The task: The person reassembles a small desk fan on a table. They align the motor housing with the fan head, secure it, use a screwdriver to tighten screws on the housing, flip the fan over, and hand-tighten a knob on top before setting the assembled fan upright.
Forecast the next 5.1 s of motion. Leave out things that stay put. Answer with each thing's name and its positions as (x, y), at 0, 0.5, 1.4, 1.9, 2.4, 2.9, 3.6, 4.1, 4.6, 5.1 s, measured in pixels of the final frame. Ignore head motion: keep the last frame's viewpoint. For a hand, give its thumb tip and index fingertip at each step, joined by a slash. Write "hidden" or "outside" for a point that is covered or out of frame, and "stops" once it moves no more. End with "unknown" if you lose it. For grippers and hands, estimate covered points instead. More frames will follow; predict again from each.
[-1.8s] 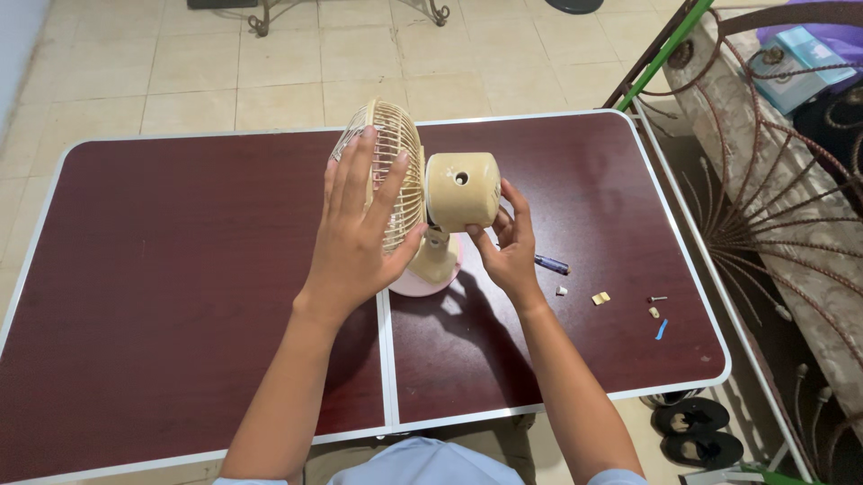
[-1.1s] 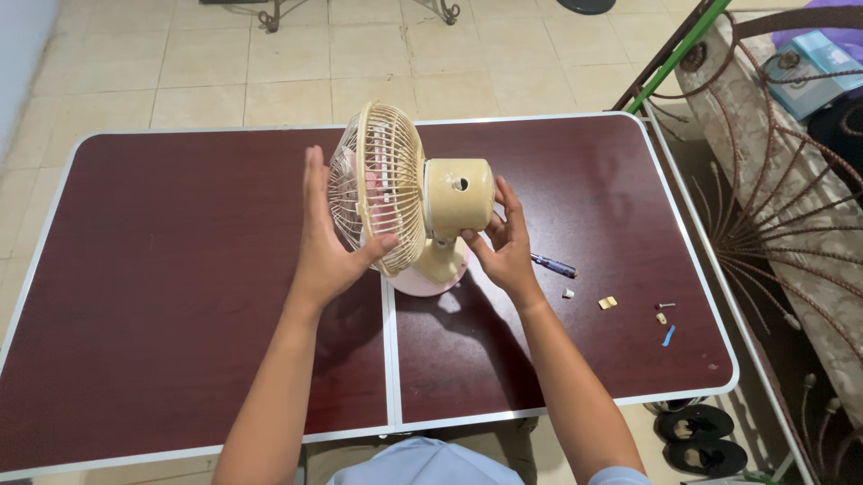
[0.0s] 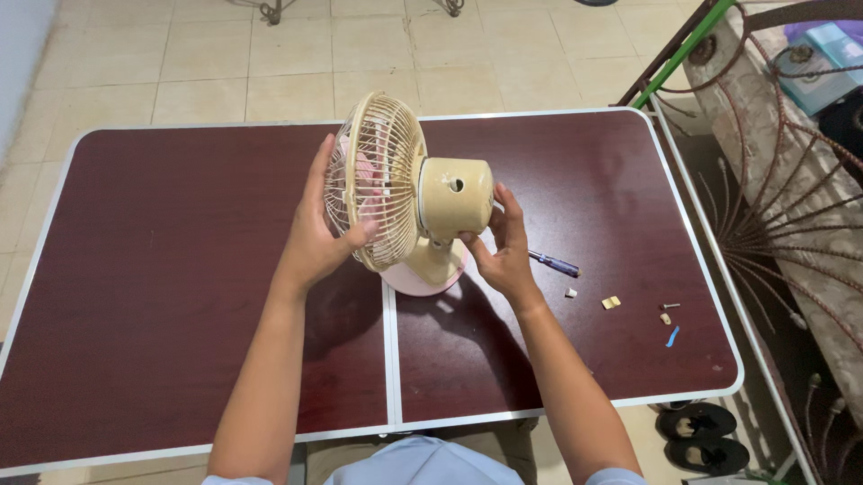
cream plastic motor housing: (456, 197) (459, 191) (539, 226) (534, 235) (533, 245) (527, 249) (526, 250) (545, 249) (501, 218) (484, 193)
left hand: (376, 227)/(332, 136) (410, 254)/(314, 150) (537, 300)/(515, 216) (539, 309)/(524, 239) (533, 308)/(530, 247) (530, 306)/(534, 245) (523, 294)/(536, 226) (529, 308)/(562, 228) (450, 255)/(433, 159) (423, 246)/(384, 151)
right hand: (458, 236)/(495, 185) (476, 225)/(502, 179) (569, 249)/(541, 220) (563, 263)/(526, 242) (563, 268)/(528, 252) (564, 264)/(530, 258) (571, 243)/(533, 233) (588, 261)/(539, 221) (498, 248)/(517, 197) (483, 229)/(509, 158)

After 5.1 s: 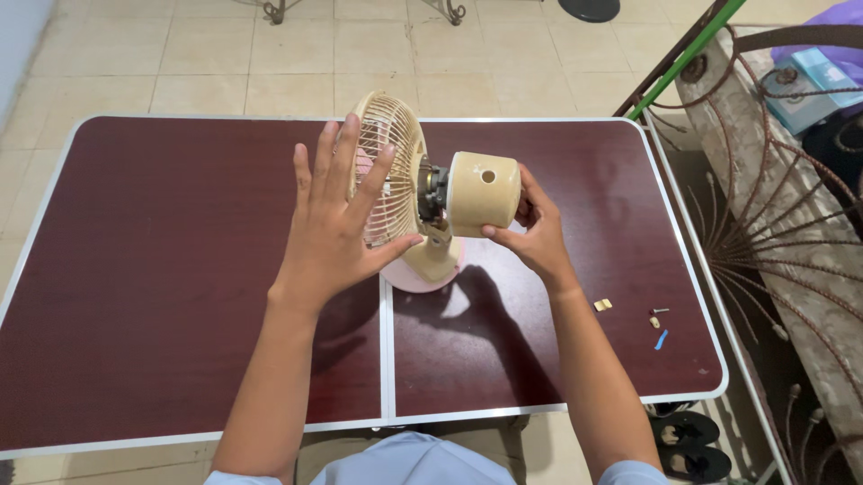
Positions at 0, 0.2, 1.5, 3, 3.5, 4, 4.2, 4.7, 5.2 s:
cream plastic motor housing: (483, 194) (473, 189) (483, 193) (460, 196) (457, 198) (453, 192) (452, 194) (450, 197) (448, 201)
left hand: (423, 241)/(389, 145) (418, 238)/(379, 141) (400, 220)/(339, 137) (400, 220)/(339, 137) (397, 223)/(339, 141) (377, 223)/(329, 149) (375, 217)/(332, 148) (371, 213)/(331, 146) (364, 214)/(332, 141)
right hand: (481, 229)/(508, 161) (475, 226)/(500, 156) (482, 225)/(509, 159) (463, 233)/(492, 161) (461, 234)/(485, 162) (456, 229)/(473, 161) (453, 230)/(473, 159) (452, 235)/(476, 163) (451, 241)/(473, 172)

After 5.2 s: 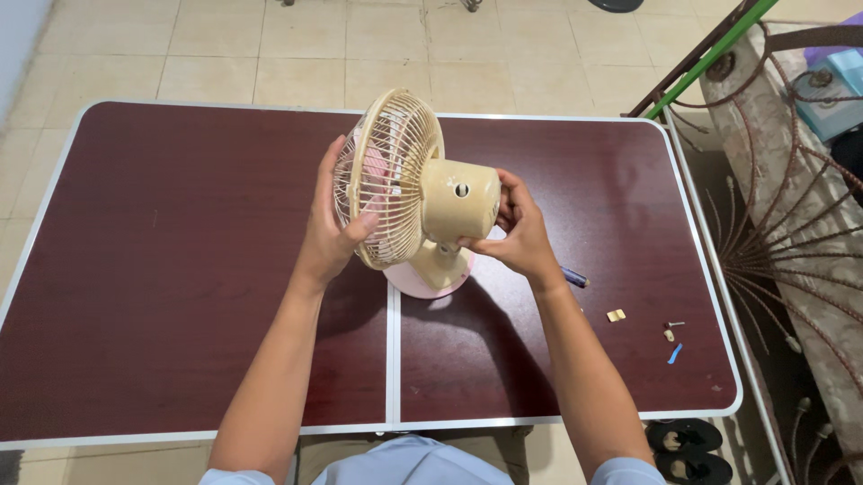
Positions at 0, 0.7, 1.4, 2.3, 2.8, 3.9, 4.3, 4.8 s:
small housing screw: hidden hidden hidden hidden hidden hidden (492, 238) (507, 227)
left hand: (375, 216)/(344, 137) (370, 210)/(342, 133) (347, 207)/(340, 137) (434, 217)/(353, 120) (472, 228)/(403, 127) stops
right hand: (462, 243)/(487, 173) (451, 245)/(491, 182) (457, 251)/(491, 179) (454, 250)/(486, 176) (451, 249)/(488, 175) (517, 232)/(516, 223) (497, 237)/(494, 243) (514, 221)/(517, 217)

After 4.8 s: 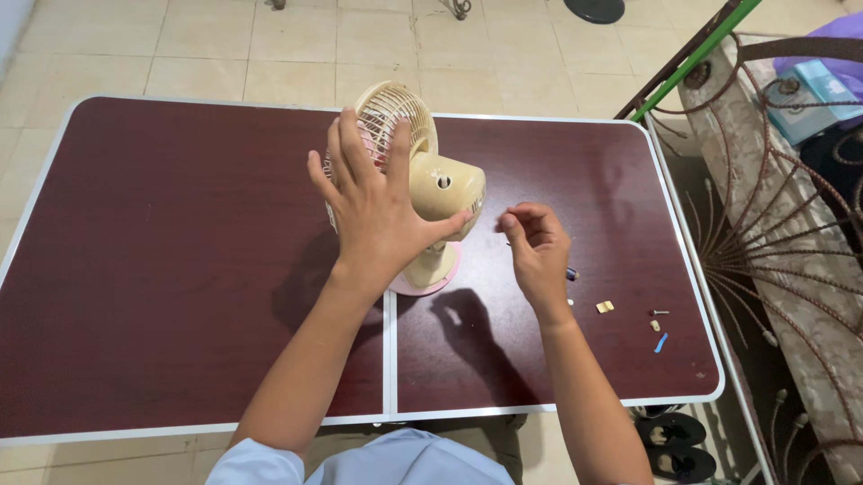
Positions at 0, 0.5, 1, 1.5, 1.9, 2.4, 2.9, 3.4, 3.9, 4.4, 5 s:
blue-handled screwdriver: (570, 273) (570, 273) (570, 273) (570, 273) (570, 273) (570, 273) (570, 273) (570, 273) (570, 273) (541, 259) (554, 229)
small housing screw: (499, 222) (482, 206) (483, 204) (480, 203) (479, 204) (479, 202) (478, 202) (479, 199) hidden hidden hidden
right hand: (506, 217)/(509, 212) (482, 218)/(487, 204) (485, 212)/(487, 199) (483, 212)/(483, 200) (483, 211)/(483, 206) (481, 208)/(484, 205) (468, 237)/(477, 200) (466, 263)/(484, 200) (511, 239)/(520, 218) (545, 266)/(545, 256) (539, 236)/(541, 223)

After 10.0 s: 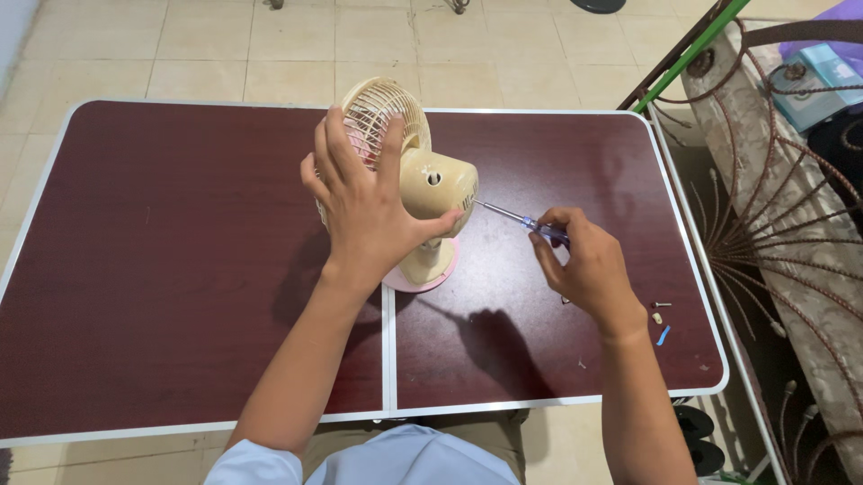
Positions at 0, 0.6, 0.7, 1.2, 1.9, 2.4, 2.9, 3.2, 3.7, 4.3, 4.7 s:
blue-handled screwdriver: (527, 222) (529, 220) (529, 214) (526, 215) (527, 213) (529, 218) (527, 211) (528, 212) (527, 211) (526, 209) (524, 203)
right hand: (530, 233)/(545, 218) (532, 231)/(548, 219) (536, 224)/(550, 217) (531, 225)/(548, 215) (528, 219)/(545, 215) (526, 229)/(540, 215) (530, 215)/(538, 211) (527, 222)/(545, 210) (525, 221)/(543, 207) (522, 218)/(540, 202) (520, 207)/(538, 200)

